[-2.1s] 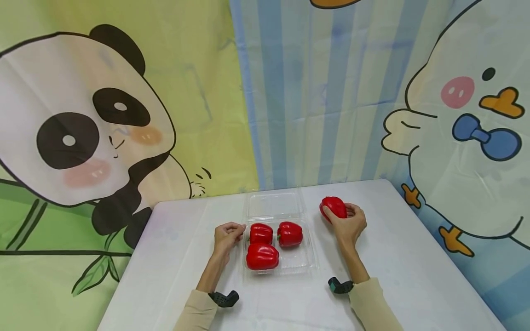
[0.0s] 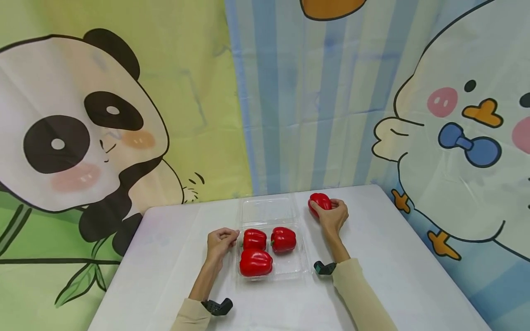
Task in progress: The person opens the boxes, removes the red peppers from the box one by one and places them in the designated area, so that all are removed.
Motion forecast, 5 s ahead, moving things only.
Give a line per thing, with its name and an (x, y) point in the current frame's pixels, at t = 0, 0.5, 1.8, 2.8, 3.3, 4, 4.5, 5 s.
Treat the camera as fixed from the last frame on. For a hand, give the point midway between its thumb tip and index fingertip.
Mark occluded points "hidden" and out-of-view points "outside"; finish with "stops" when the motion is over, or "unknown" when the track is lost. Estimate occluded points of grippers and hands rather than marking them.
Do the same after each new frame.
right hand: (322, 201) (322, 202) (320, 203) (320, 204) (323, 203) (322, 197) (313, 201) (305, 210)

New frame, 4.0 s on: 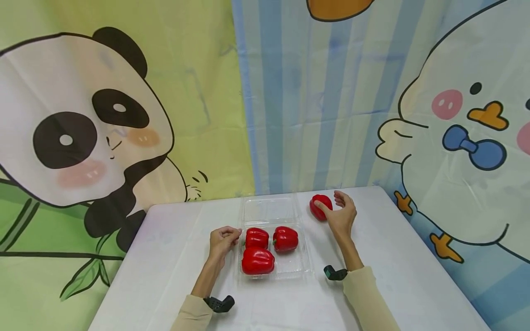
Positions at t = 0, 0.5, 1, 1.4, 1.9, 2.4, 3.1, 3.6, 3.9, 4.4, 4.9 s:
right hand: (325, 197) (316, 202) (308, 210) (304, 216) (300, 221) (294, 226) (288, 232) (285, 235) (283, 236) stops

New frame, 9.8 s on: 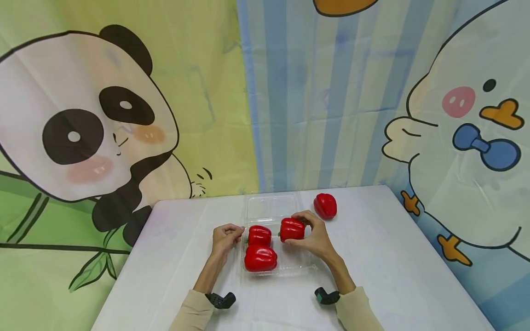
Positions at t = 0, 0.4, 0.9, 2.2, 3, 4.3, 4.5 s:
red bell pepper: (292, 230) (292, 230) (291, 231) (295, 228) (299, 227) (305, 226) (305, 226)
right hand: (287, 229) (287, 228) (287, 229) (290, 227) (295, 226) (300, 225) (301, 225)

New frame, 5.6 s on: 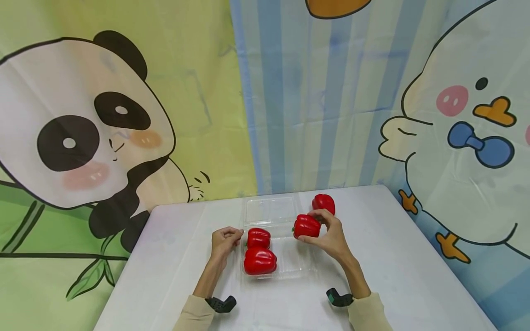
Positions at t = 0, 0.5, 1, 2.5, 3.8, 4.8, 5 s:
red bell pepper: (306, 227) (309, 227) (311, 227) (318, 224) (324, 225) stops
right hand: (303, 226) (306, 226) (308, 225) (315, 223) (321, 223) stops

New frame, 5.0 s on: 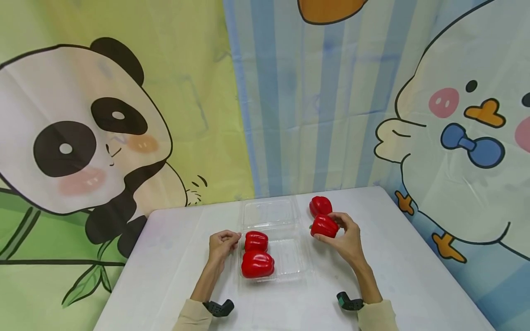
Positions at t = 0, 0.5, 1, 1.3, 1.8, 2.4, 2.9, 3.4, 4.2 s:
red bell pepper: (325, 227) (328, 228) (329, 228) (329, 228) (331, 227) (333, 226) (336, 226) (338, 225) (342, 225)
right hand: (322, 225) (325, 225) (326, 225) (327, 224) (327, 224) (331, 224) (334, 223) (336, 223) (340, 223)

